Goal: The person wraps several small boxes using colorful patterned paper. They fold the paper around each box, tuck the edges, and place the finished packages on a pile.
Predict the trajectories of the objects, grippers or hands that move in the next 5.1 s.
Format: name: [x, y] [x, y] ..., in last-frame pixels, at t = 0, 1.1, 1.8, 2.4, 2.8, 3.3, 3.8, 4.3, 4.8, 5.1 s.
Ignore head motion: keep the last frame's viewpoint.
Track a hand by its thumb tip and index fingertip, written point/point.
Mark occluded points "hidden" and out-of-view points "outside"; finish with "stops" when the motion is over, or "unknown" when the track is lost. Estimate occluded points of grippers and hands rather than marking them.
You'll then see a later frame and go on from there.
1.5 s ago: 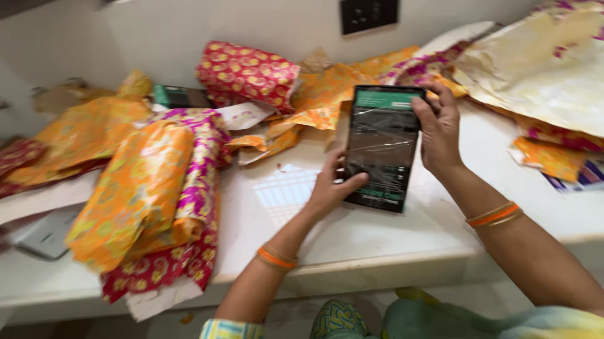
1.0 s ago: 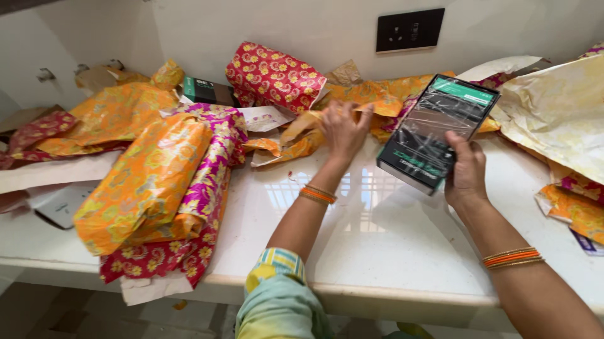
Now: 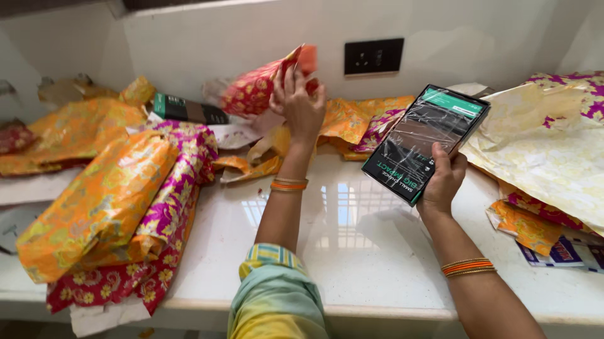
black and green box: [427, 143] [466, 147] [439, 143] [458, 151] [458, 162] [477, 155] [543, 152] [582, 142] [595, 130] [445, 111]
red floral wrapping paper with white back: [264, 85] [295, 76] [267, 100] [261, 98] stops
orange floral wrapping sheet with pale back: [342, 121] [342, 121] [342, 121] [327, 95] [334, 74] [397, 162] [403, 199] [401, 237] [394, 232] [385, 245]
left hand: [323, 89]/[298, 67] [257, 90]/[237, 74] [306, 161]/[303, 127] [301, 88]/[301, 80] [274, 72]/[273, 50] [260, 108]/[231, 83] [358, 103]/[352, 101] [379, 167]/[370, 135] [397, 282]/[388, 229] [396, 298]/[394, 241]
right hand: [438, 146]/[444, 142] [456, 149]/[472, 158] [450, 153]/[466, 158] [460, 151]/[482, 154] [463, 152]/[494, 164] [456, 159]/[491, 157] [500, 151]/[535, 156] [530, 154]/[564, 154] [573, 132]/outside [473, 103]/[506, 89]

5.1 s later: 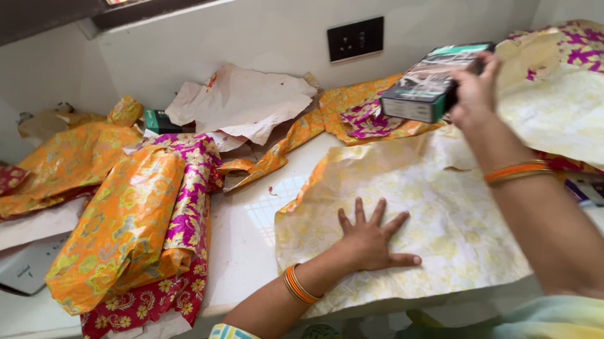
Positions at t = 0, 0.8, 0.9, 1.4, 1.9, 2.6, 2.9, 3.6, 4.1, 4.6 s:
black and green box: [436, 82] [361, 118] stops
orange floral wrapping sheet with pale back: [401, 217] [406, 225] [405, 223] [404, 214] [365, 147] stops
orange floral wrapping sheet with pale back: [562, 118] [562, 118] [590, 125] [522, 78] [436, 231] [423, 219] [413, 229] [402, 232] [401, 236] [403, 245]
left hand: [417, 265]/[404, 214] [390, 205]/[369, 185] [384, 200]/[367, 184] [354, 178]/[357, 182] [326, 165]/[350, 175] [287, 149]/[319, 158] [301, 160]/[301, 154] [297, 192]/[294, 163] [287, 187]/[283, 175] [356, 221]/[360, 184]
right hand: [453, 72]/[481, 55] [474, 139]/[483, 121] [511, 144]/[515, 135] outside/[590, 82] [502, 278]/[478, 262] [483, 270]/[466, 250] [478, 281]/[453, 258] [372, 214]/[361, 181] [377, 208]/[386, 175] [369, 213]/[380, 179]

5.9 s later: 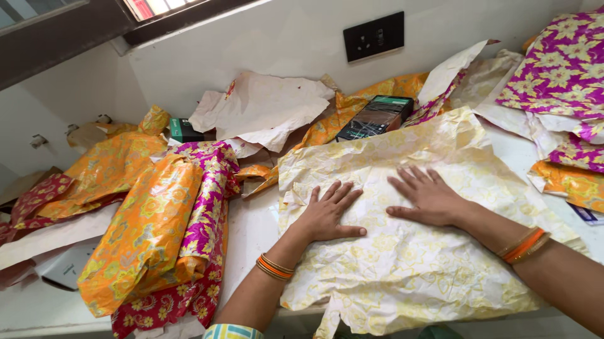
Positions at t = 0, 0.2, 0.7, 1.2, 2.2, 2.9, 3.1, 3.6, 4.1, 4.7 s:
black and green box: [377, 119] [377, 119] [377, 119] [388, 108] [388, 107] [419, 204] [422, 204] [414, 219] [383, 215] [331, 237]
orange floral wrapping sheet with pale back: [415, 245] [415, 245] [415, 245] [415, 245] [415, 245] [415, 245] [415, 245] [415, 245] [444, 250] [443, 247]
left hand: [365, 235]/[359, 190] [365, 230]/[359, 186] [386, 119]/[371, 108] [378, 132]/[353, 131] [348, 130]/[345, 112] [389, 218]/[379, 193] [391, 219]/[380, 194] [411, 212]/[372, 170] [407, 203]/[374, 160] [410, 195]/[376, 155]
right hand: [388, 207]/[392, 166] [398, 197]/[413, 163] [405, 189]/[428, 156] [406, 190]/[429, 156] [406, 186]/[424, 153] [417, 169]/[428, 149] [450, 152]/[478, 125] [480, 157]/[499, 152] [488, 148]/[488, 138] [447, 132]/[431, 108]

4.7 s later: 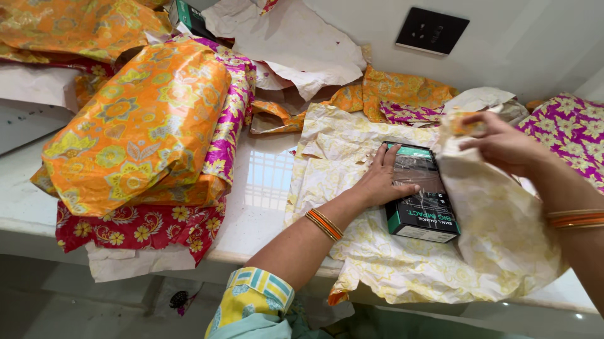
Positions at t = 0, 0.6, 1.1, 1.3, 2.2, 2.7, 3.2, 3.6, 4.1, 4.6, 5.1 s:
orange floral wrapping sheet with pale back: [359, 134] [359, 134] [369, 146] [365, 143] [357, 167] [380, 171] [386, 178] [391, 187] [414, 193] [404, 201] [376, 200]
orange floral wrapping sheet with pale back: [439, 245] [458, 240] [417, 252] [408, 257] [367, 258] [398, 274] [399, 275] [407, 279] [392, 283] [385, 283] [358, 283]
left hand: [417, 191]/[397, 144] [422, 185]/[398, 143] [411, 186]/[390, 144] [407, 188]/[390, 143] [309, 164]/[296, 154] [410, 167]/[416, 176] [410, 186]/[415, 165] [414, 187]/[413, 166] [437, 207]/[420, 168] [439, 230]/[440, 221] [424, 256]/[446, 211]
right hand: [470, 151]/[462, 124] [441, 158]/[442, 143] [407, 167]/[419, 140] [402, 173]/[417, 148] [373, 210]/[397, 167] [378, 214]/[384, 191] [385, 209]/[382, 178] [438, 222]/[420, 206] [413, 257]/[424, 230] [402, 265]/[459, 246] [410, 290]/[433, 264]

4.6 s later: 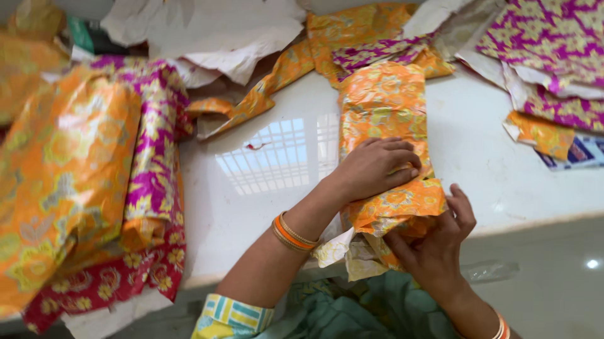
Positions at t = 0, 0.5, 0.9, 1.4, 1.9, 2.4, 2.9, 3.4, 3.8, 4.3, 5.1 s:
orange floral wrapping sheet with pale back: [387, 146] [391, 152] [395, 156] [403, 154] [391, 148] [392, 144] [392, 142] [387, 148] [388, 151] [383, 154] [377, 154]
orange floral wrapping sheet with pale back: [382, 245] [378, 251] [401, 251] [399, 250] [375, 240] [376, 228] [384, 219] [385, 225] [399, 239] [403, 228] [408, 235]
left hand: [417, 178]/[417, 166] [410, 209]/[421, 153] [418, 220]/[424, 154] [416, 217]/[426, 154] [403, 202]/[427, 155] [380, 211]/[429, 155] [336, 208]/[343, 195] [358, 252]/[364, 217] [378, 244]/[377, 224] [383, 249]/[391, 234] [401, 237]/[398, 208]
right hand: [386, 229]/[435, 195] [401, 252]/[415, 221] [470, 247]/[469, 233] [450, 240]/[451, 232] [419, 199]/[428, 192] [418, 191]/[418, 176] [414, 195]/[409, 172] [415, 196]/[412, 176] [427, 193]/[421, 178] [421, 193]/[416, 181] [407, 222]/[409, 212]

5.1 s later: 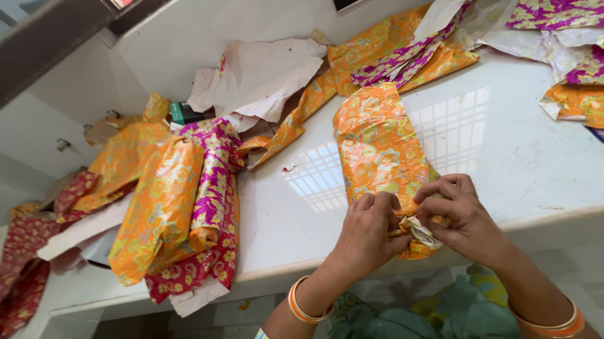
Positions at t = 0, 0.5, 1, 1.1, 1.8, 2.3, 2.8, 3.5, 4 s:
orange floral wrapping sheet with pale back: [382, 162] [380, 164] [373, 161] [371, 159] [374, 154] [389, 152] [397, 104] [424, 192] [415, 205]
orange floral wrapping sheet with pale back: [418, 237] [421, 244] [404, 226] [405, 216] hidden hidden hidden hidden hidden
left hand: [407, 239]/[397, 211] [400, 244]/[406, 230] [409, 256]/[396, 208] [410, 239]/[396, 208] [400, 208]/[388, 180] [410, 203]/[351, 155] [400, 201]/[346, 143] [372, 185]/[383, 159] [358, 224]/[395, 188]
right hand: [422, 225]/[421, 214] [435, 255]/[416, 227] [420, 229]/[422, 213] [418, 223]/[422, 203] [404, 201]/[407, 183] [416, 193]/[452, 153] [403, 190]/[412, 142] [420, 164]/[406, 133] [491, 228]/[432, 199]

